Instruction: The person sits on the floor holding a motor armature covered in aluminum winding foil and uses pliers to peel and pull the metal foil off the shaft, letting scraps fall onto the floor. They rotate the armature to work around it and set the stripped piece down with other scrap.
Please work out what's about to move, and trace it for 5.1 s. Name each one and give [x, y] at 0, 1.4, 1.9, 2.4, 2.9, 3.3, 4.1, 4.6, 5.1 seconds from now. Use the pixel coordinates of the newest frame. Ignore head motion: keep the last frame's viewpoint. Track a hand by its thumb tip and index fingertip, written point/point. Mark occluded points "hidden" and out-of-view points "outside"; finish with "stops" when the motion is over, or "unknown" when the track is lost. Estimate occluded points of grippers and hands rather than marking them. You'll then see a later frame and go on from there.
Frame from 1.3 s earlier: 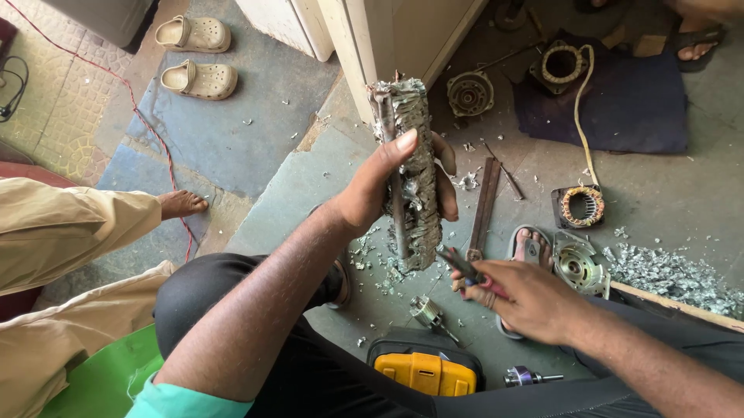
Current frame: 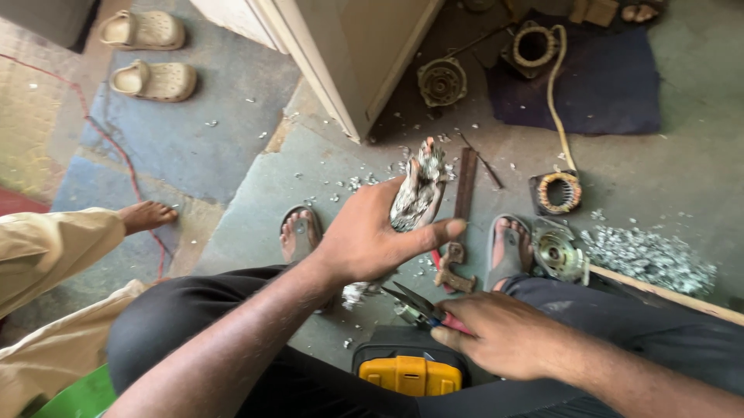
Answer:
aluminum foil-finned metal piece: [407, 215] [490, 202] [507, 199] [492, 208] [470, 215] [499, 217] [531, 279] [439, 288] [403, 288]
red and blue handled pliers: [430, 311] [422, 302] [427, 296] [427, 290] [429, 293] [422, 299] [438, 319] [439, 285] [472, 295]
left hand: [451, 231]/[419, 220] [484, 243]/[466, 205] [497, 251]/[472, 205] [499, 236]/[477, 190] [488, 209]/[465, 163] [498, 238]/[460, 173] [507, 321]/[492, 248] [450, 182]/[444, 190] [421, 190]/[437, 212]
right hand: [434, 336]/[445, 319] [426, 323]/[440, 328] [429, 318]/[447, 322] [423, 307]/[433, 315] [428, 313]/[452, 324] [427, 321]/[429, 316] [420, 336]/[431, 322] [454, 298]/[441, 266] [505, 270]/[507, 264]

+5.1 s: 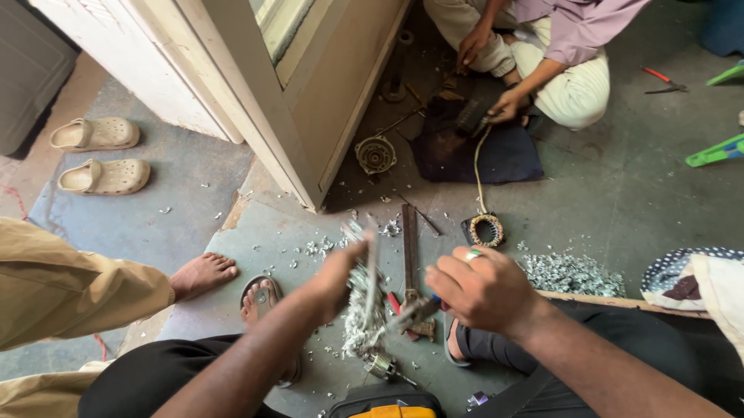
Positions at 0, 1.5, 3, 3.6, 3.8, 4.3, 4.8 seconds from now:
aluminum foil-finned metal piece: [359, 290] [326, 209] [377, 240] stops
red and blue handled pliers: [421, 310] hidden [416, 338] hidden hidden hidden hidden
thin metal tube: [371, 284] [392, 359] [389, 361] [391, 355] [396, 392] [382, 294] [363, 287]
left hand: [368, 234]/[385, 253] [349, 170]/[329, 182] [366, 301]/[356, 254] [393, 382]/[366, 358] [383, 392]/[360, 392] [342, 324]/[327, 339] [326, 301]/[298, 324]
right hand: [442, 285]/[441, 278] [400, 378]/[399, 371] [433, 337]/[410, 323] [426, 349]/[414, 342] [422, 380]/[414, 370] [480, 309]/[476, 300] [468, 311]/[456, 301]

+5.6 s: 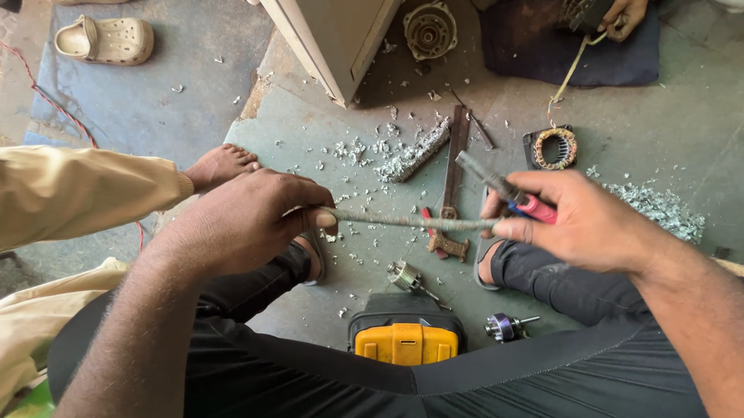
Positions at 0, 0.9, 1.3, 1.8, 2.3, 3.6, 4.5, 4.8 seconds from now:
red and blue handled pliers: [511, 195] [698, 165] [619, 185] [611, 194] [643, 182] [733, 220] [657, 277] [656, 286]
thin metal tube: [407, 219] [652, 187] [593, 204] [585, 212] [607, 202] [681, 214] [611, 238] [611, 249]
left hand: [336, 221]/[326, 211] [369, 220]/[361, 170] [376, 223]/[366, 173] [373, 224]/[365, 178] [379, 228]/[369, 131] [358, 274]/[365, 213] [384, 266]/[392, 202] [379, 267]/[387, 203]
right hand: [503, 231]/[489, 218] [681, 178]/[673, 172] [622, 208]/[619, 195] [614, 217]/[618, 193] [641, 209]/[636, 194] [709, 238]/[712, 214] [656, 295]/[654, 262] [660, 312]/[651, 284]

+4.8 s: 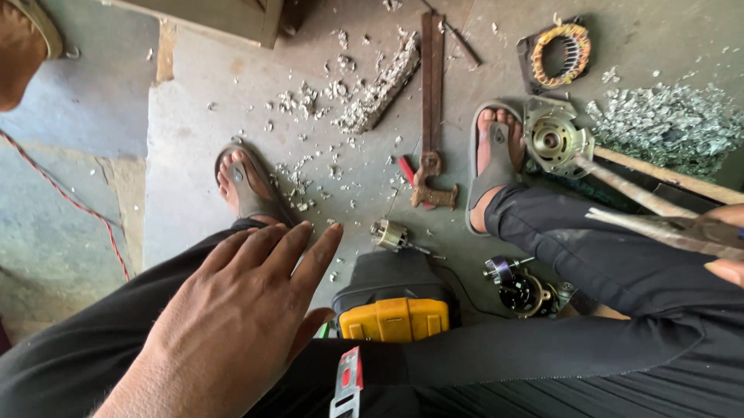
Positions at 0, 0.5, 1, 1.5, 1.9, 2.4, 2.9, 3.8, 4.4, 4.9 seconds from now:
aluminum foil-finned metal piece: [381, 87] [381, 87] [381, 87] [381, 87] [381, 87] [381, 87] [381, 87] [394, 80] [340, 64] [291, 177]
red and blue handled pliers: [686, 236] [697, 228] [633, 201] [518, 238] outside hidden outside [552, 194] [438, 201] [413, 198]
thin metal tube: [634, 192] [627, 186] [569, 189] [494, 277] [548, 89] hidden hidden hidden hidden hidden
left hand: [329, 314]/[328, 224] [329, 318]/[329, 225] [315, 254]/[316, 193] [417, 94]/outside [641, 144]/outside unknown
right hand: [688, 266]/[680, 233] [712, 250]/[694, 211] [643, 233]/[651, 221] [546, 296]/[519, 260] outside unknown

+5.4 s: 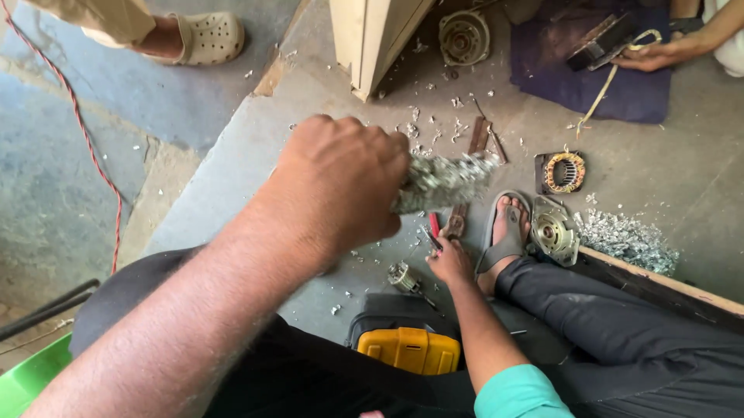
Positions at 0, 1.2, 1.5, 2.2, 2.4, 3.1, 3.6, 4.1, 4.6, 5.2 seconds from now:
aluminum foil-finned metal piece: [430, 182] [410, 191] [412, 195] [413, 201] [415, 202] [414, 198] [492, 118] [521, 218] [486, 251] [468, 215]
red and blue handled pliers: [435, 242] [469, 237] [460, 251] [456, 251] [468, 236] [526, 177] [692, 130] [601, 181] [547, 207] [578, 202]
rusty hand saw: [467, 186] [480, 169] [473, 182] [470, 188] [485, 176] [535, 108] [553, 81] stops
left hand: [385, 220]/[372, 176] [369, 242]/[353, 186] [369, 247]/[350, 194] [373, 247]/[359, 201] [376, 248]/[362, 198] [378, 245]/[356, 196] [485, 223]/[429, 141] [525, 304]/[484, 236] [514, 294]/[505, 231] [493, 225]/[472, 164]
right hand: [414, 248]/[428, 223] [474, 194]/[471, 192] [446, 209]/[454, 217] [445, 217]/[448, 219] [456, 203]/[461, 212] [494, 165]/[501, 150] [659, 130]/[680, 64] [578, 204]/[573, 168] [540, 239]/[530, 196] [566, 242]/[555, 202]

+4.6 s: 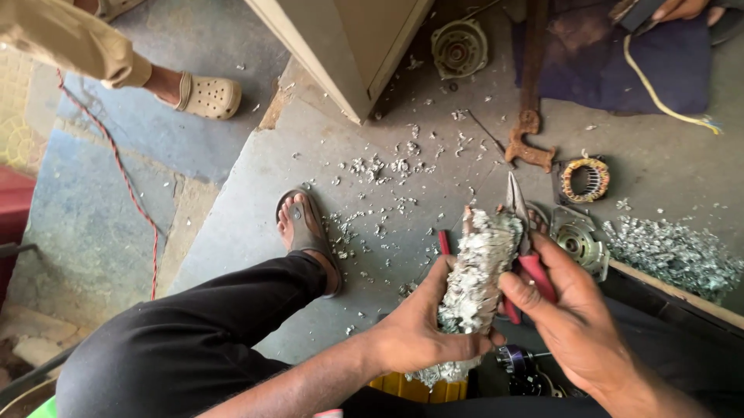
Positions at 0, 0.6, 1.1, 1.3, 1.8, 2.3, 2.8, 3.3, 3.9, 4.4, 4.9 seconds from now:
aluminum foil-finned metal piece: [474, 284] [443, 252] [416, 226] [422, 224] [397, 226] [427, 243] [427, 237] [425, 240] [434, 255] [409, 291] [395, 299]
red and blue handled pliers: [523, 246] [545, 247] [497, 292] [508, 285] [490, 306] [483, 318] [482, 316] [476, 322] [477, 333] [490, 300] [474, 299]
left hand: [481, 345]/[481, 271] [450, 276]/[435, 207] [407, 246]/[414, 192] [398, 219]/[420, 192] [368, 247]/[384, 203] [380, 252]/[407, 222] [394, 255]/[403, 218] [405, 254]/[401, 226] [408, 270]/[406, 235] [403, 260]/[394, 223] [420, 334]/[443, 266]
right hand: [514, 283]/[508, 232] [531, 292]/[524, 245] [521, 323]/[507, 288] [519, 322]/[502, 297] [510, 350]/[480, 350] [510, 364]/[475, 364] [508, 366]/[476, 351] [504, 379]/[485, 375] [475, 384]/[467, 357] [481, 318]/[491, 289] [473, 354]/[460, 337]

